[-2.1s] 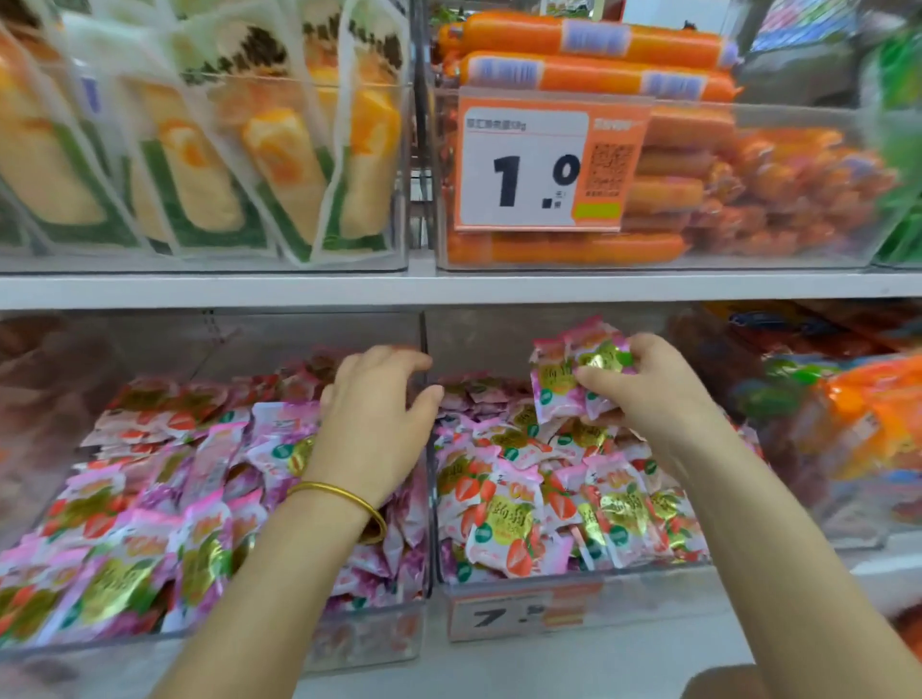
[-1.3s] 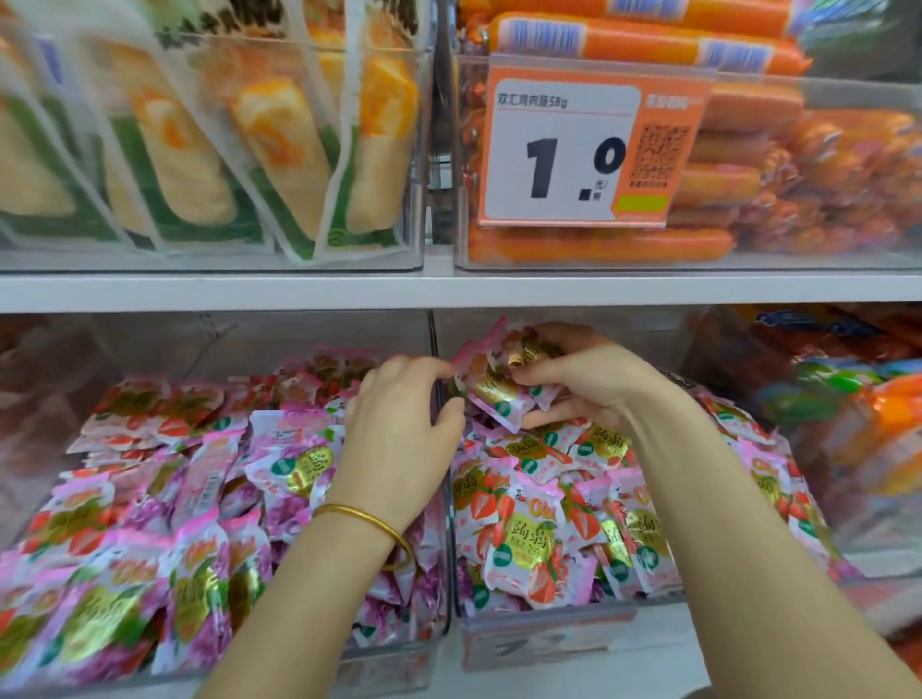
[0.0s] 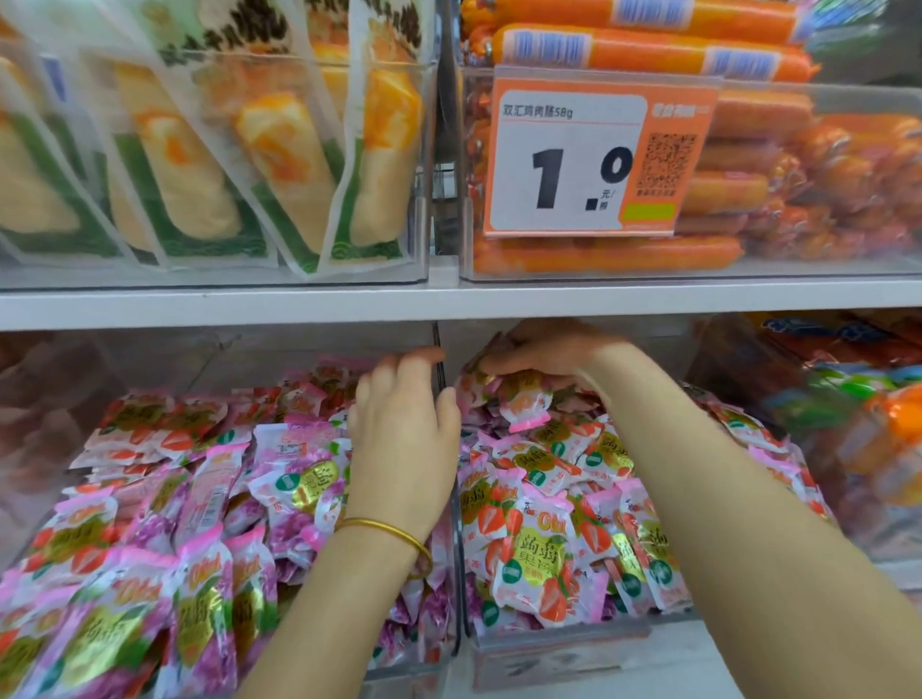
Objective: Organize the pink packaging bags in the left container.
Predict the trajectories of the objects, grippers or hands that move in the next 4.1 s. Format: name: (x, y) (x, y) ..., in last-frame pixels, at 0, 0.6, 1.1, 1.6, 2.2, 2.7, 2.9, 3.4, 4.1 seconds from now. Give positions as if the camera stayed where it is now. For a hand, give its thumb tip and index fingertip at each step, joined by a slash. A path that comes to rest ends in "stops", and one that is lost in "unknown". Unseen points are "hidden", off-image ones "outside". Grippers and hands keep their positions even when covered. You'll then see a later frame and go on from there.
pink strawberry jelly pouch: hidden hidden hidden hidden hidden (550, 404) (533, 405) (528, 399) (462, 425)
pink strawberry jelly pouch: hidden hidden hidden hidden hidden hidden hidden (591, 371) (516, 463)
left hand: (444, 383)/(433, 349) (435, 381)/(435, 347) (433, 389)/(435, 358) (515, 386)/(532, 370) (566, 386)/(580, 361) (545, 379)/(536, 355) (519, 382)/(521, 337) (527, 386)/(527, 362) (508, 440)/(459, 378)
right hand: (479, 368)/(491, 376) (524, 371)/(508, 366) (549, 393)/(517, 371) (616, 397)/(625, 396) (605, 383)/(609, 389) (600, 390)/(574, 355) (579, 393)/(562, 363) (612, 360)/(598, 365) (510, 478)/(516, 443)

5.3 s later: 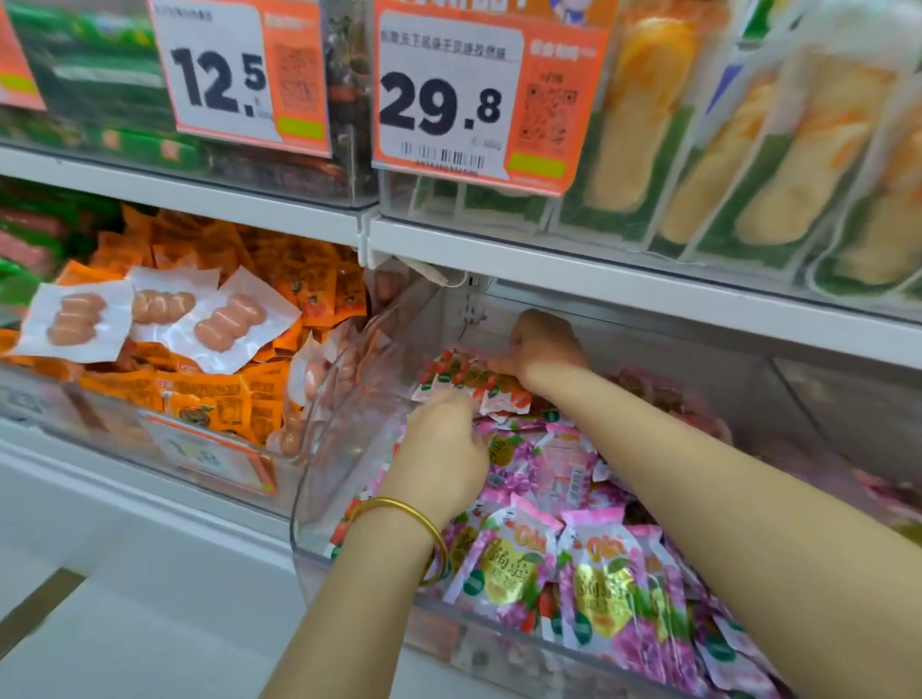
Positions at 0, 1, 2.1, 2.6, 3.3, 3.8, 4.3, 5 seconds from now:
pink grape jelly pouch: hidden hidden hidden hidden (533, 451) (532, 454) (541, 440) (604, 382)
left hand: (461, 430)/(469, 413) (486, 424)/(526, 386) (471, 415)/(510, 389) (476, 424)/(501, 422) (482, 435)/(502, 429) (477, 441)/(501, 427) (463, 446)/(501, 418) (583, 370)/(590, 376)
right hand: (482, 353)/(515, 340) (540, 437)/(538, 436) (529, 398)/(539, 424) (559, 425)/(543, 438) (559, 466)/(518, 396) (524, 498)/(516, 402) (538, 480)/(519, 388) (604, 379)/(636, 338)

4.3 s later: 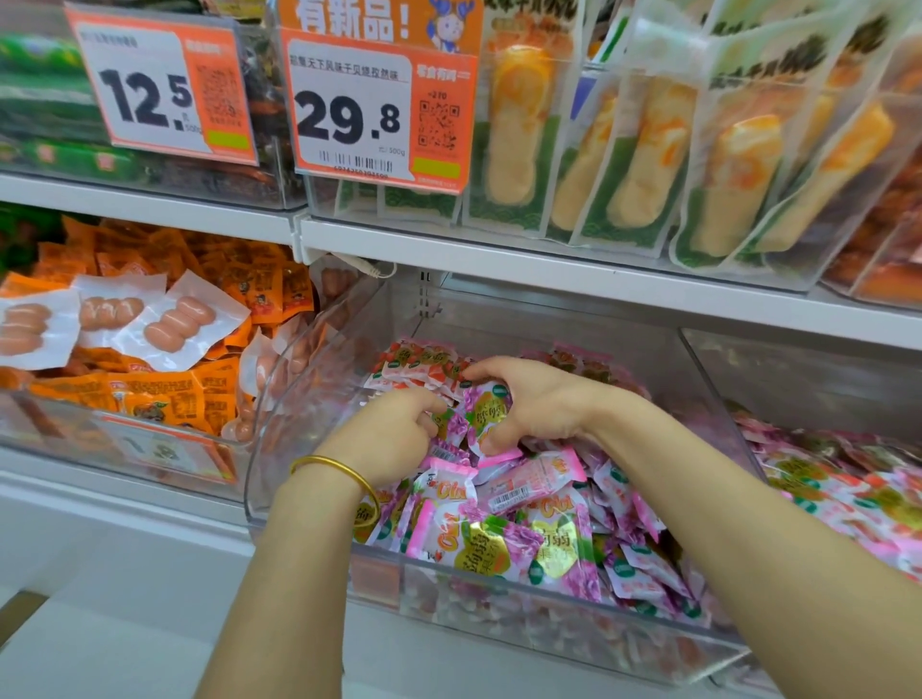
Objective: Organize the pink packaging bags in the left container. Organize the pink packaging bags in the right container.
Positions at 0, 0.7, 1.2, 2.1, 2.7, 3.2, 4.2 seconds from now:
pink grape jelly pouch: (480, 414) (522, 354) (680, 469) outside (827, 398) (856, 400) (831, 445)
pink grape jelly pouch: hidden (576, 323) (802, 472) outside (843, 398) (875, 395) hidden
left hand: (409, 424)/(445, 398) (501, 344)/(510, 350) (614, 425)/(699, 433) (906, 436)/outside (848, 489)/(845, 486) (909, 498)/(856, 477) outside/(881, 518)
right hand: (477, 449)/(461, 369) (524, 352)/(552, 316) (783, 442)/(789, 412) outside/(901, 468) (809, 400)/(799, 400) (857, 388)/(850, 406) (856, 421)/(835, 420)

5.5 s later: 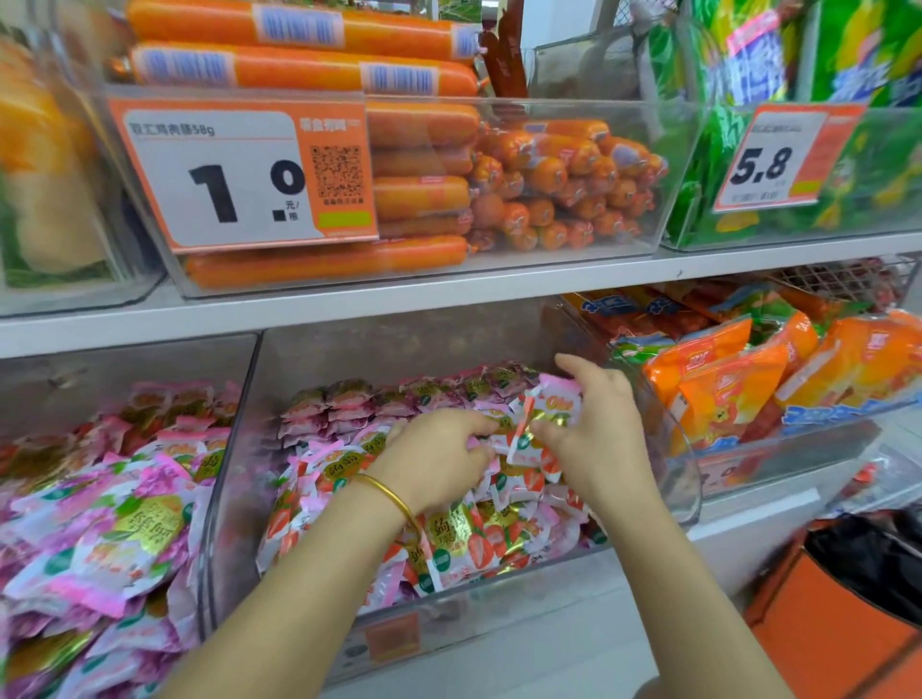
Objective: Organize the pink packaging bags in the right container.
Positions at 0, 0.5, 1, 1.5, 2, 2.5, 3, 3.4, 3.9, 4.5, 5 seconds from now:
pink strawberry jelly pouch: (545, 422) (549, 412) (430, 453) outside (59, 440) hidden hidden hidden hidden hidden hidden
pink strawberry jelly pouch: (494, 429) (506, 411) (371, 456) outside (11, 453) hidden hidden hidden hidden hidden hidden
left hand: (490, 439)/(499, 415) (506, 396)/(481, 337) (359, 449)/(340, 387) outside outside outside outside outside outside outside outside
right hand: (534, 411)/(555, 346) (542, 402)/(552, 375) (389, 423)/(382, 399) outside (23, 414)/(47, 404) outside/(5, 387) outside outside outside outside outside

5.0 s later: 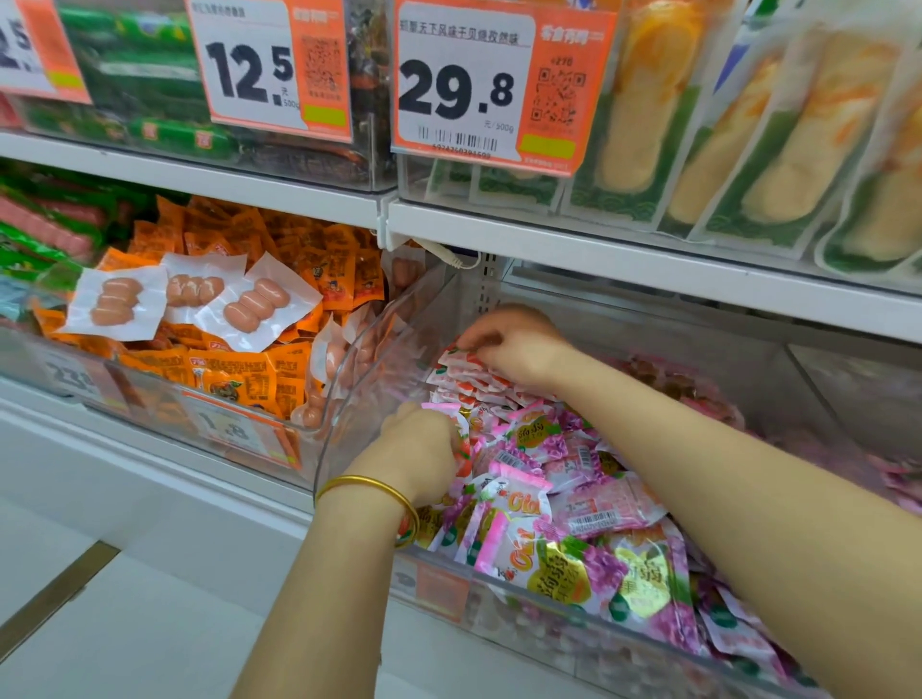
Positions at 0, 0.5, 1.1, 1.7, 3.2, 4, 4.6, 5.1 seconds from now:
pink grape jelly pouch: hidden hidden hidden hidden (898, 477) outside outside hidden
left hand: (429, 454)/(455, 445) (395, 402)/(446, 378) (404, 392)/(428, 352) (426, 408)/(452, 377) outside/(900, 422) outside outside outside
right hand: (482, 340)/(462, 340) (441, 459)/(437, 419) (430, 425)/(458, 420) (490, 457)/(509, 433) outside outside outside outside

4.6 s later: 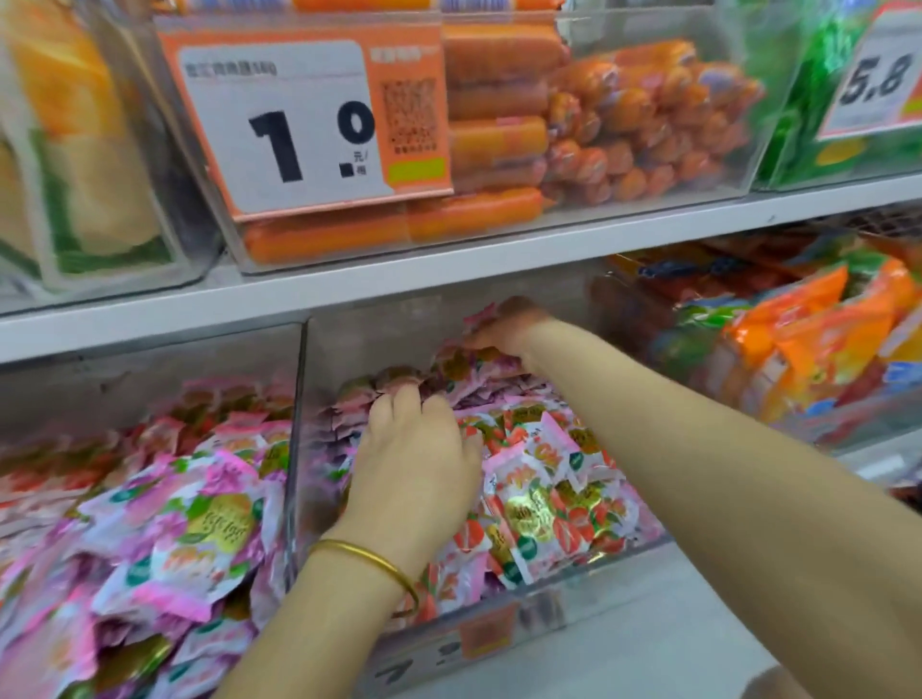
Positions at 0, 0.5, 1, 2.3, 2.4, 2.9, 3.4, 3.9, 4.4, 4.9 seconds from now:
pink strawberry jelly pouch: hidden hidden hidden (501, 431) (487, 430) (441, 438) (159, 537) outside outside outside
pink strawberry jelly pouch: hidden hidden hidden hidden hidden (522, 467) (228, 530) outside outside outside
left hand: (475, 423)/(445, 406) (462, 411)/(429, 386) (455, 411)/(426, 391) (496, 436)/(489, 388) (484, 434)/(470, 404) (436, 441)/(433, 426) (114, 529)/(142, 535) outside outside outside
right hand: (452, 337)/(467, 325) (483, 345)/(496, 334) (466, 370)/(442, 364) (490, 371)/(487, 374) (512, 349)/(498, 371) (508, 452)/(529, 425) (182, 478)/(202, 475) outside outside outside

